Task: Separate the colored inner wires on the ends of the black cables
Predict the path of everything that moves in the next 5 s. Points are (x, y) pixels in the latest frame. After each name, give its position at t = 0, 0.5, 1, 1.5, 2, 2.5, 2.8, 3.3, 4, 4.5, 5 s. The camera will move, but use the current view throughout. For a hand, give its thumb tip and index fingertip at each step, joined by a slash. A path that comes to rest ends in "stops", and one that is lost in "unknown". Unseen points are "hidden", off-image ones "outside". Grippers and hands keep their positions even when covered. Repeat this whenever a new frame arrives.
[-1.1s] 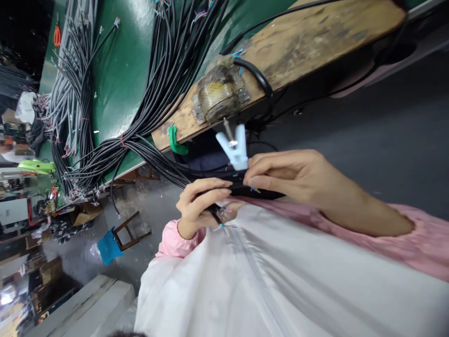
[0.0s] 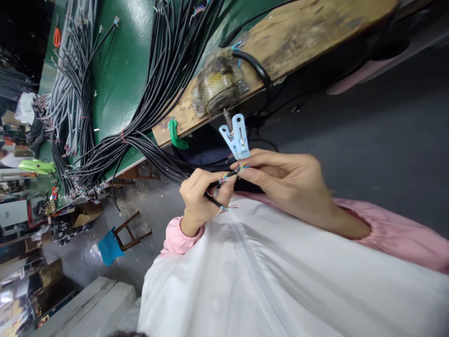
left hand: (242, 176)/(230, 179) (224, 170)/(220, 177) (232, 174)/(229, 170) (227, 184)/(231, 193) (239, 186)/(234, 176) (248, 184)/(232, 188) (260, 172)/(232, 180) (249, 190)/(236, 176) (232, 189)/(229, 184) (235, 190)/(229, 183) (228, 213)/(238, 189)
right hand: (230, 171)/(231, 174) (243, 167)/(241, 176) (229, 170)/(226, 172) (248, 157)/(239, 170) (238, 168)/(231, 184) (245, 117)/(230, 144) (236, 114)/(224, 147) (253, 149)/(245, 166) (233, 168)/(221, 170) (227, 176)/(223, 182) (222, 182)/(223, 192)

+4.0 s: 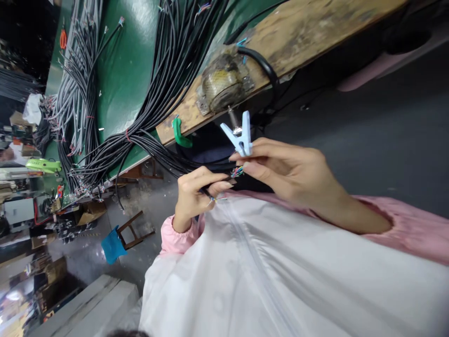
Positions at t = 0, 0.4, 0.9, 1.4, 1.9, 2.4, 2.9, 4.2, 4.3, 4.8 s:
left hand: (236, 187)/(233, 181) (239, 187)/(233, 181) (232, 210)/(242, 187) (230, 201)/(237, 202) (235, 188)/(232, 184) (226, 179)/(226, 186) (230, 180)/(228, 187) (228, 184)/(243, 178) (231, 190)/(246, 185) (232, 202)/(241, 202)
right hand: (237, 165)/(225, 168) (231, 173)/(227, 180) (225, 179)/(227, 190) (233, 179)/(222, 187) (239, 172)/(232, 182) (232, 174)/(221, 175) (226, 173)/(222, 180) (232, 171)/(227, 181) (228, 172)/(229, 183) (232, 178)/(234, 189)

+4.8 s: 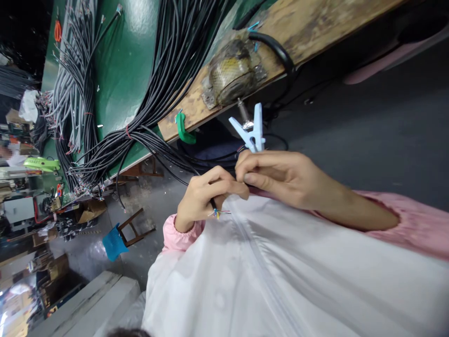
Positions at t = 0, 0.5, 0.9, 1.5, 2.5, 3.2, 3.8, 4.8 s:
left hand: (239, 200)/(247, 200) (241, 186)/(249, 180) (249, 193)/(241, 187) (266, 169)/(254, 169) (264, 188)/(250, 172) (240, 179)/(240, 177) (241, 182)/(241, 183) (232, 180)/(269, 183)
right hand: (241, 176)/(241, 187) (239, 174)/(239, 183) (242, 177)/(245, 185) (252, 99)/(227, 135) (239, 164)/(239, 172) (247, 172)/(231, 171) (244, 174)/(238, 181) (272, 116)/(241, 145)

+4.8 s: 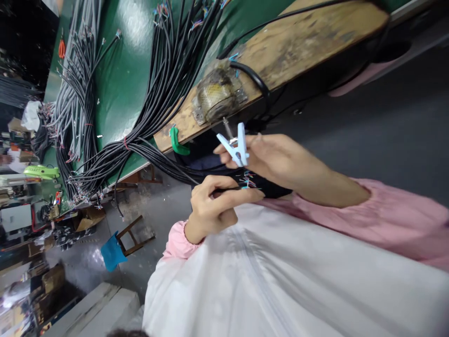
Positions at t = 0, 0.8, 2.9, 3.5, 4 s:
black cable bundle with red tie: (127, 144) (126, 143) (146, 147) (137, 153) (128, 145)
left hand: (223, 192)/(258, 195) (221, 182)/(257, 178) (165, 176)/(163, 169) (139, 175)/(144, 167) (132, 167)/(135, 162)
right hand: (252, 138)/(231, 159) (247, 122)/(228, 159) (251, 188)/(234, 172) (244, 184)/(251, 174) (259, 168)/(263, 160)

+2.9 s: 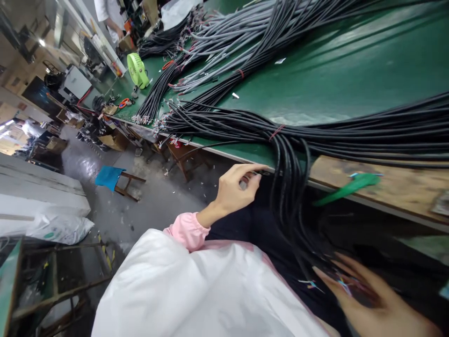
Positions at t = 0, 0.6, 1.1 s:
black cable bundle with red tie: (278, 133) (280, 128) (304, 111)
left hand: (260, 176)/(265, 169) (248, 149)/(263, 148) (253, 135)/(262, 134)
right hand: (316, 269)/(313, 242) (348, 270)/(352, 269) (402, 284)/(402, 281)

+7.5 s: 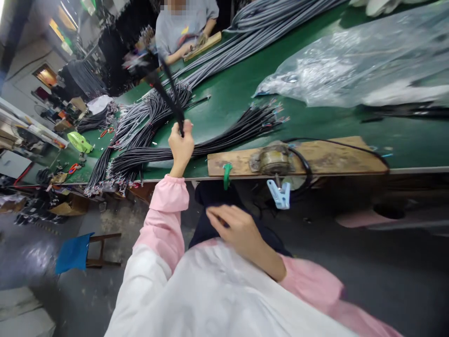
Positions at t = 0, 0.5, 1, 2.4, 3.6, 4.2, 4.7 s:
black cable bundle with red tie: (160, 154) (180, 153) (172, 165) (186, 159) stops
left hand: (188, 119)/(192, 128) (136, 166)/(153, 168) unknown
right hand: (209, 209)/(203, 211) (202, 147)/(200, 149) (195, 162)/(202, 152) (271, 217)/(273, 222) (287, 220)/(272, 222) (284, 220)/(274, 225) (280, 218)/(273, 221)

